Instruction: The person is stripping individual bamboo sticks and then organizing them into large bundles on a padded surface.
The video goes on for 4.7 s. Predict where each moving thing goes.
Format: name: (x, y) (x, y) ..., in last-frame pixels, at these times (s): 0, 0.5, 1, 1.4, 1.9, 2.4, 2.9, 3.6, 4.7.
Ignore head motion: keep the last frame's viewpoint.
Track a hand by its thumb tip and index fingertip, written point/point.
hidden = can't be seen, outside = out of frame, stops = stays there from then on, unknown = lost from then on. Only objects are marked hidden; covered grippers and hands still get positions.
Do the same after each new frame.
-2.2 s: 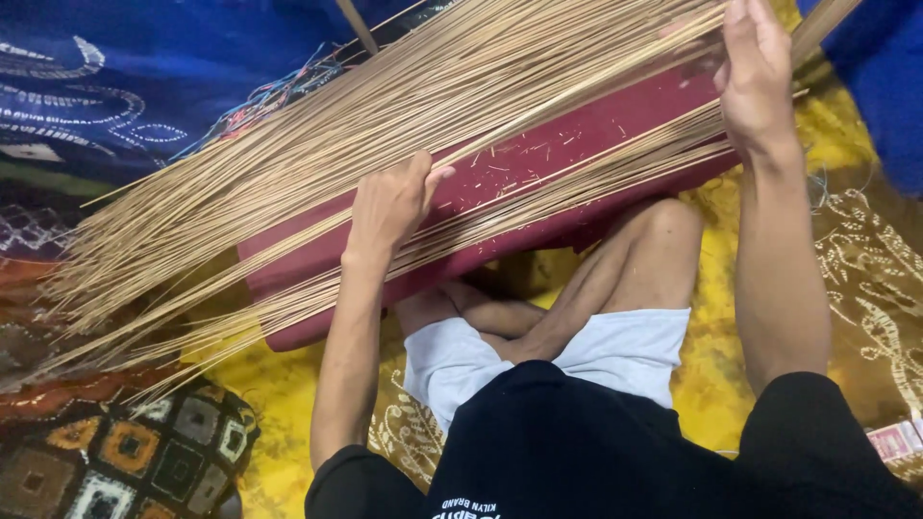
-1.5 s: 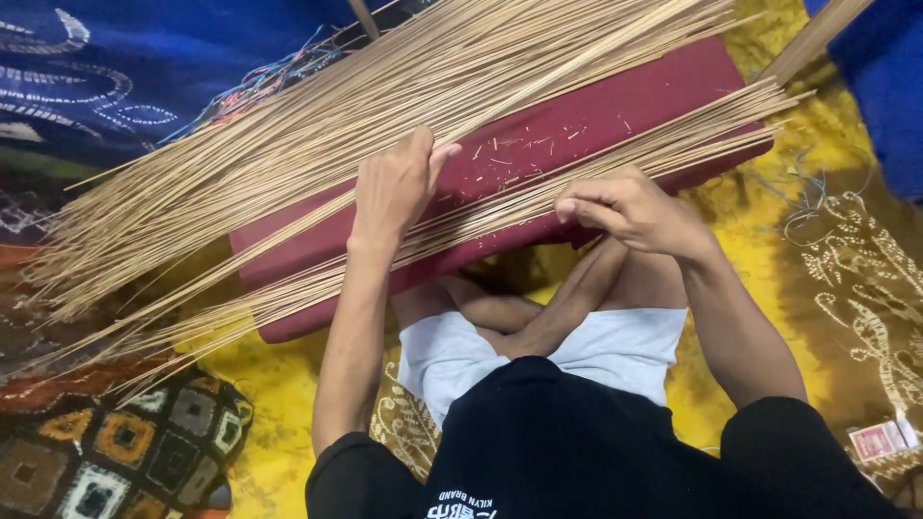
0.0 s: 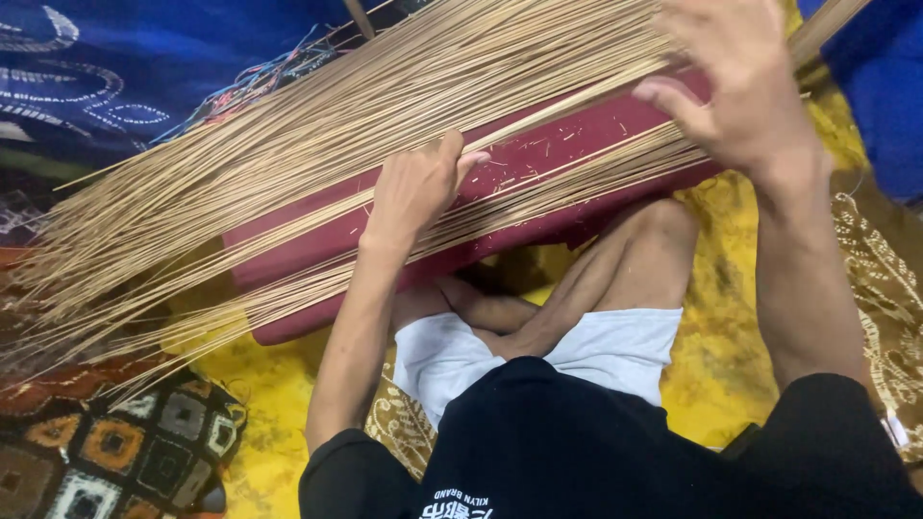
small bunch of bamboo sticks: (454, 154) (468, 165) (466, 150) (460, 149) (460, 149) (461, 150) (459, 149) (459, 153) (479, 169)
left hand: (483, 156)/(445, 153) (527, 155)/(491, 143) (513, 139)/(487, 144) (500, 132)/(472, 157) (502, 133)/(475, 157) (500, 138)/(475, 157) (497, 133)/(471, 154) (501, 142)/(471, 156) (543, 155)/(509, 158)
right hand: (641, 91)/(654, 26) (626, 76)/(662, 97) (709, 57)/(714, 18) (692, 73)/(713, 30) (686, 70)/(734, 18) (749, 21)/(735, 25) (722, 79)/(746, 28) (714, 44)/(727, 40) (707, 73)/(690, 45)

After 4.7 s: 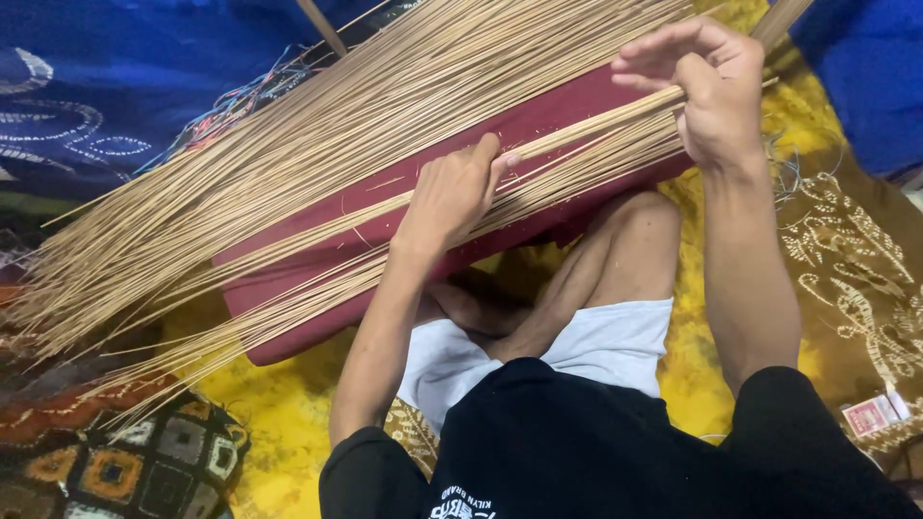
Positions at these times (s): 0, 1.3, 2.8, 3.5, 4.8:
small bunch of bamboo sticks: (454, 177) (463, 198) hidden hidden hidden
long bundle of bamboo sticks: (469, 222) (469, 222) (460, 222) (454, 216) (444, 230)
left hand: (516, 159)/(484, 165) (553, 171)/(515, 161) (420, 262)/(379, 234) (416, 257)/(385, 228) (350, 221)/(338, 218)
right hand: (670, 68)/(649, 42) (622, 132)/(635, 120) (654, 152)/(646, 106) (582, 184)/(581, 171) (557, 209)/(562, 206)

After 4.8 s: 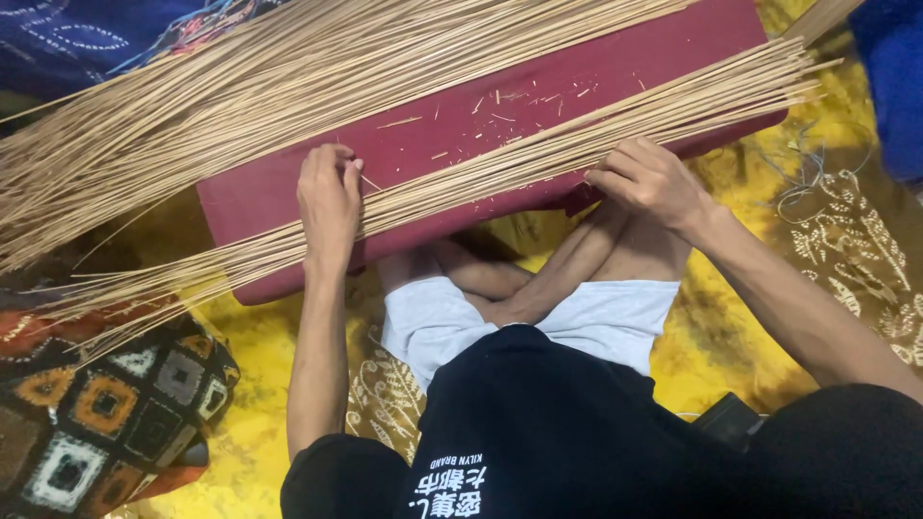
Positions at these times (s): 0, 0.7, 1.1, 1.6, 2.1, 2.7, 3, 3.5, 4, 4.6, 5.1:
long bundle of bamboo sticks: (464, 185) (464, 185) (464, 179) (465, 186) (479, 167) (471, 176) (460, 185) (451, 184) (432, 185) (463, 185) (463, 185)
left hand: (362, 164)/(350, 159) (376, 165)/(364, 116) (397, 220)/(367, 190) (394, 229)/(373, 210) (371, 213)/(359, 200) (508, 146)/(508, 144) (496, 166)/(494, 166) (483, 165)/(477, 164) (522, 139)/(519, 141) (562, 143)/(557, 147) (556, 142)/(552, 150)
right hand: (591, 177)/(595, 175) (582, 76)/(587, 59) (630, 155)/(606, 99) (608, 164)/(614, 120) (626, 133)/(640, 115) (595, 144)/(617, 133) (615, 140)/(622, 129) (608, 140)/(625, 126) (669, 121)/(681, 105) outside outside

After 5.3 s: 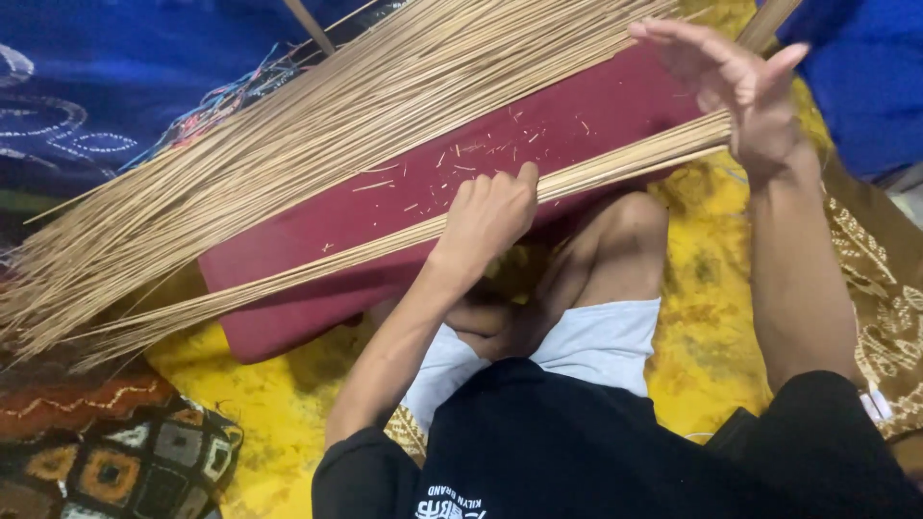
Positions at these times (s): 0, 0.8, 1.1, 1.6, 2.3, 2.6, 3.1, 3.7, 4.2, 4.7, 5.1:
long bundle of bamboo sticks: (421, 232) (402, 220) (399, 228) (380, 217) (389, 241) (408, 233) (401, 239) (381, 240) (383, 236) (387, 245) (392, 240)
left hand: (520, 179)/(515, 186) (466, 175)/(470, 171) (467, 194)/(455, 188) (477, 164)/(476, 157) (541, 172)/(528, 179) (554, 170)/(546, 182) (556, 175)/(547, 184) (544, 176)/(545, 172) (561, 169)/(553, 174) (572, 178)/(555, 194) (569, 180)/(556, 191)
right hand: (821, 41)/(664, 8) (633, 142)/(651, 122) (647, 103)/(669, 105) (637, 139)/(648, 121) (750, 93)/(722, 36) (768, 57)/outside (767, 57)/outside (625, 169)/(634, 158) (618, 173)/(639, 154) (807, 41)/outside (771, 69)/outside

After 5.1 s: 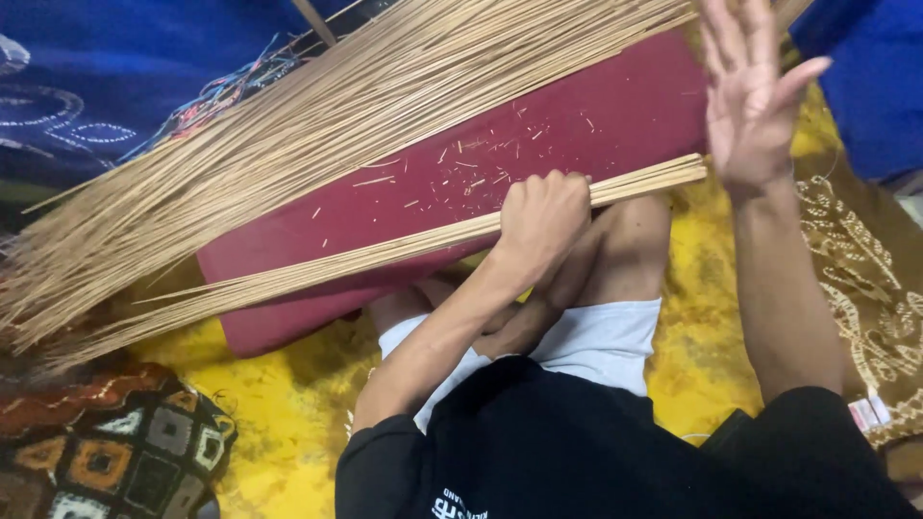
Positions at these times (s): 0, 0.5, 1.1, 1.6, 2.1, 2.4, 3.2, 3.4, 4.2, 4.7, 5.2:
long bundle of bamboo sticks: (397, 251) (371, 254) (376, 249) (388, 250) (391, 248) (389, 248) (392, 246) (393, 246) (409, 226) (442, 214) (459, 206)
left hand: (577, 193)/(564, 203) (554, 191)/(545, 197) (572, 171)/(566, 179) (563, 168)/(559, 178) (561, 168)/(559, 178) (559, 168)/(560, 178) (557, 169)/(557, 178) (560, 169)/(559, 178) (468, 184)/(457, 189) (497, 210)/(469, 185) (443, 237)/(439, 227)
right hand: (792, 95)/outside (700, 150)/(674, 70) (642, 168)/(668, 165) (708, 133)/(684, 116) (710, 158)/(701, 133) (697, 164)/(700, 148) (701, 100)/(698, 120) (693, 116)/(680, 63) (697, 130)/(721, 113) (576, 163)/(593, 152) (602, 167)/(616, 150)

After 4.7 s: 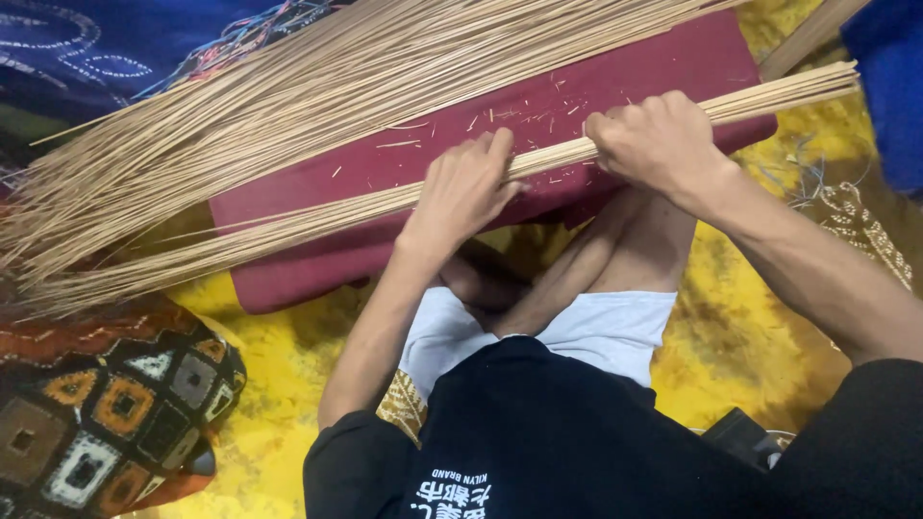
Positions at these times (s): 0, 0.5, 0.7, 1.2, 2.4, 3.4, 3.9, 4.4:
long bundle of bamboo sticks: (461, 183) (481, 176) (473, 175) (480, 183) stops
left hand: (521, 183)/(494, 154) (463, 206)/(460, 195) (469, 190)/(474, 186) (527, 185)/(517, 146) (514, 208)/(521, 205) (503, 186)/(510, 178) (468, 196)/(441, 177) (537, 191)/(507, 152)
right hand: (605, 141)/(625, 131) (631, 148)/(648, 131) (629, 152)/(650, 135) (633, 157)/(648, 141) (639, 153)/(657, 138) (635, 158)/(652, 140) stops

